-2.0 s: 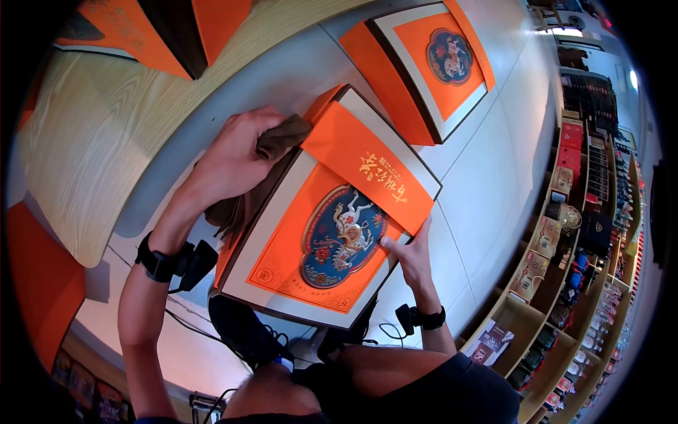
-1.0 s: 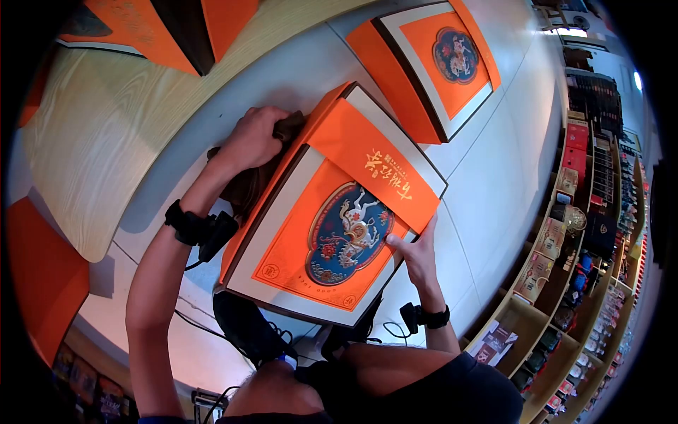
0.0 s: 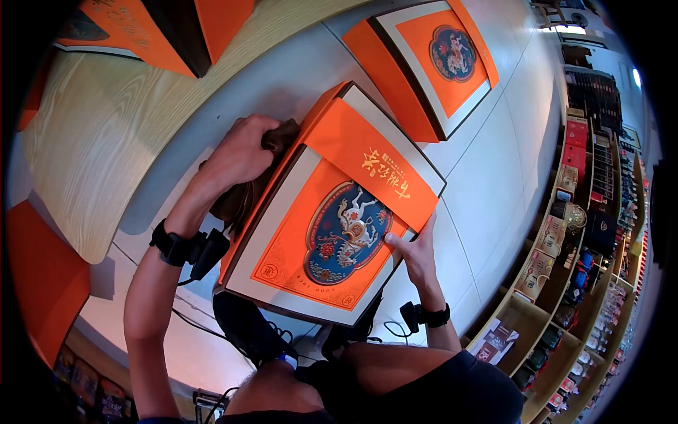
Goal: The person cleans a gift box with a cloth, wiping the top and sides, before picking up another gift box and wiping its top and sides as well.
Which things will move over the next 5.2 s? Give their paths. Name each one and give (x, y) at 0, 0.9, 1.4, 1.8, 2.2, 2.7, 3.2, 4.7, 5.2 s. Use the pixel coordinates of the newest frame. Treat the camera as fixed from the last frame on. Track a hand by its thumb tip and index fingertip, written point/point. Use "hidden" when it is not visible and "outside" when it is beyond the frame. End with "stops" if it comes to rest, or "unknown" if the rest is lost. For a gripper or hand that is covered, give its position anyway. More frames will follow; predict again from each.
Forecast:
orange gift box with horse emblem: (334, 209) (334, 208) (335, 209) (335, 209) (348, 209) (363, 209) (363, 209) (339, 200) (337, 195)
brown cleaning cloth: (257, 173) (255, 180) (258, 186) (259, 194) (272, 218) (340, 306) (396, 279) (413, 234) (407, 253)
left hand: (267, 148)/(282, 131) (271, 154)/(279, 137) (269, 160)/(284, 139) (262, 174)/(285, 144) (276, 219)/(305, 176) (347, 317)/(331, 262) (394, 306)/(387, 244) (192, 230)/(197, 214) (178, 167)/(178, 167)
right hand: (383, 232)/(416, 196) (384, 231)/(414, 196) (383, 232)/(417, 196) (383, 232)/(415, 197) (385, 233)/(418, 196) (419, 248)/(475, 210) (399, 296)/(403, 250) (436, 204)/(426, 182) (419, 221)/(412, 209)

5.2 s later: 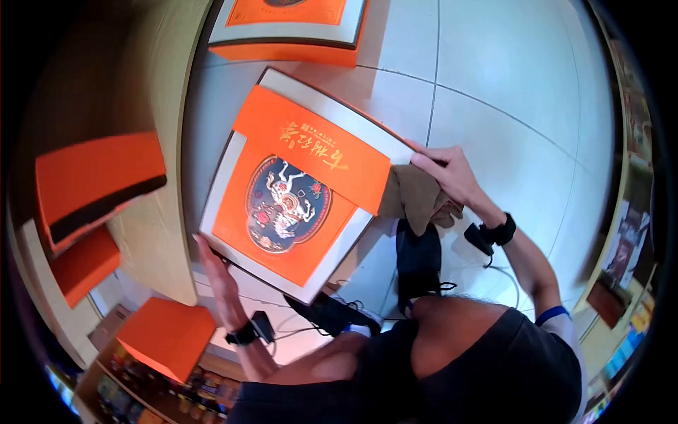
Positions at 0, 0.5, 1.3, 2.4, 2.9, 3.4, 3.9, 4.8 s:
orange gift box with horse emblem: (300, 184) (289, 173) (316, 162) hidden (325, 160) (324, 159) (319, 160) hidden
brown cleaning cloth: (420, 197) (415, 218) (423, 199) (384, 136) (389, 147) (393, 157) (404, 170) (418, 188)
left hand: (195, 233)/(208, 224) (196, 210)/(207, 200) (385, 225)/(380, 170) unknown
right hand: (411, 154)/(407, 141) (409, 179)/(403, 163) (434, 160)/(423, 158) (382, 112)/(355, 86) (386, 129)/(358, 107) (391, 136)/(368, 120) (403, 151)/(379, 134) (416, 169)/(390, 149)

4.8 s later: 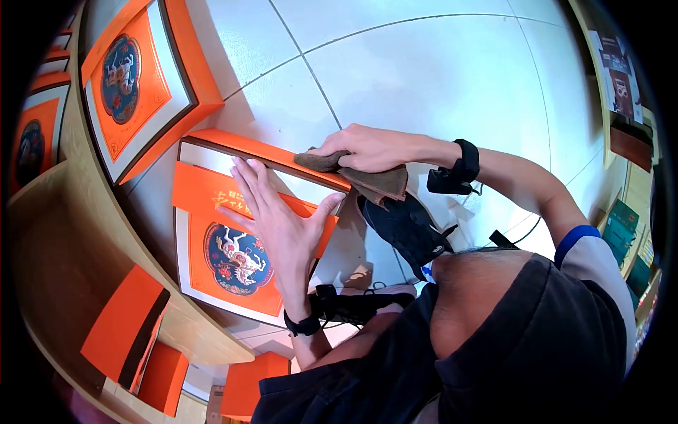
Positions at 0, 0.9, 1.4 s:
brown cleaning cloth: (358, 173) (357, 171) (380, 175)
right hand: (344, 156)/(308, 153) (329, 154)/(305, 151) (354, 164)/(340, 161)

